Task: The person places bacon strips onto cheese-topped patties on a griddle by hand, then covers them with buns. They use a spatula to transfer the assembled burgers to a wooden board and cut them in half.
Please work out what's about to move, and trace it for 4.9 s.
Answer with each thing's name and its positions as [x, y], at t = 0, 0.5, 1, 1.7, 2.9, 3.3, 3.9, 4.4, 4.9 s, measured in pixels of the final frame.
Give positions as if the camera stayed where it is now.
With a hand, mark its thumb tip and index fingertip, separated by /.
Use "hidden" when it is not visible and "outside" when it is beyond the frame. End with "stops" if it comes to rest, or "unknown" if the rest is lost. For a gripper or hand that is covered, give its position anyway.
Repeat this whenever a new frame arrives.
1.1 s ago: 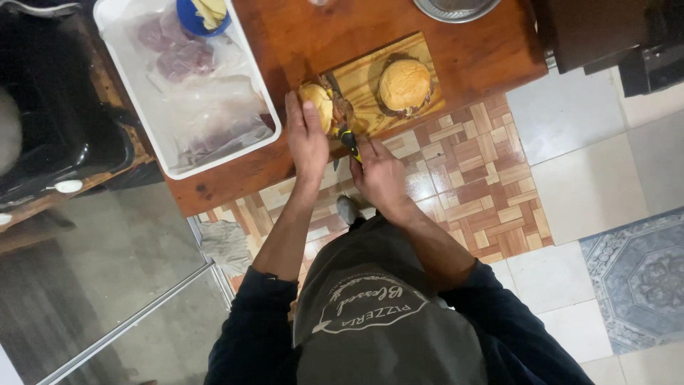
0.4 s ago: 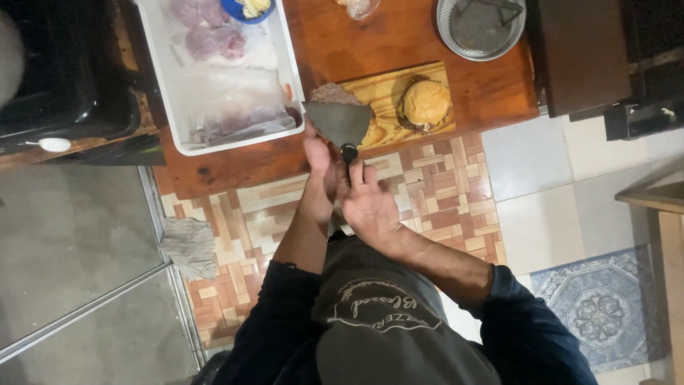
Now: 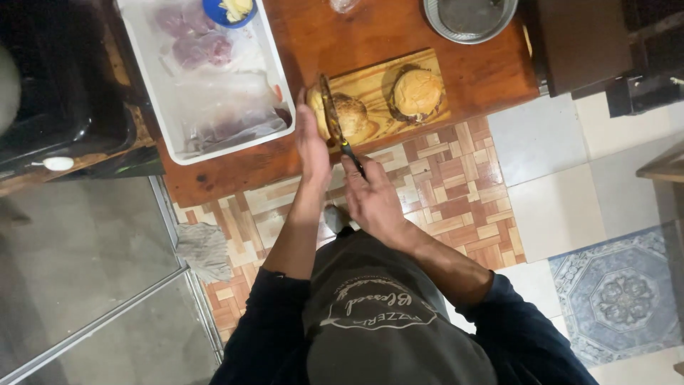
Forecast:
metal scraper with black and yellow handle: [337, 128] [370, 134] [365, 136] [367, 139] [424, 185] [426, 185] [592, 234] outside outside
burger bun top with patty: [320, 110] [352, 114] [352, 113] [352, 114] [335, 113] [335, 113] [335, 133] stops
left hand: [300, 110]/[314, 98] [366, 133]/[343, 97] [370, 138]/[347, 94] [369, 137]/[350, 96] [367, 102]/[346, 77] [362, 103]/[346, 75] [376, 132]/[373, 127] [395, 168]/[388, 171] [450, 216]/[446, 210]
right hand: [351, 186]/[347, 155] [380, 167]/[376, 153] [378, 167]/[374, 153] [376, 168]/[373, 153] [456, 222]/[451, 207] [461, 221]/[455, 206] [590, 281]/[597, 258] outside outside

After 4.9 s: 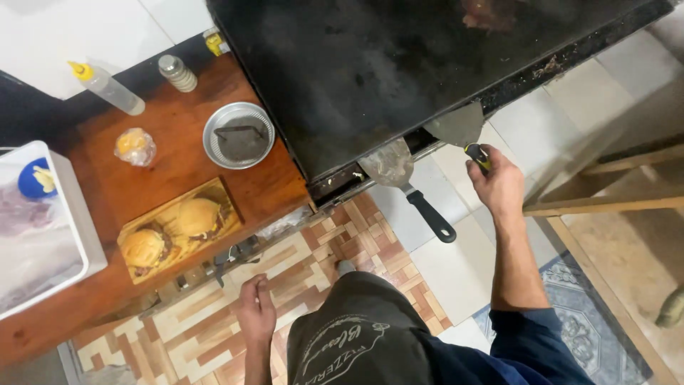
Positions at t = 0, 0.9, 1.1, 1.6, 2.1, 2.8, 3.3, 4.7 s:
metal scraper with black and yellow handle: [465, 134] [543, 37] [527, 39] [503, 33] [496, 24] [501, 28] [516, 83] hidden
left hand: [261, 284]/[262, 278] [373, 273]/[374, 285] [395, 252]/[391, 263] [413, 268]/[411, 278] [410, 259]/[404, 259] [400, 244]/[397, 252] [406, 267]/[401, 275] [291, 363]/[289, 369]
right hand: [471, 164]/[482, 150] [559, 52]/[559, 41] [547, 43]/[546, 35] [520, 22]/[525, 23] [518, 25]/[523, 25] [518, 21]/[521, 17] [542, 97]/[532, 84] [283, 334]/[296, 367]

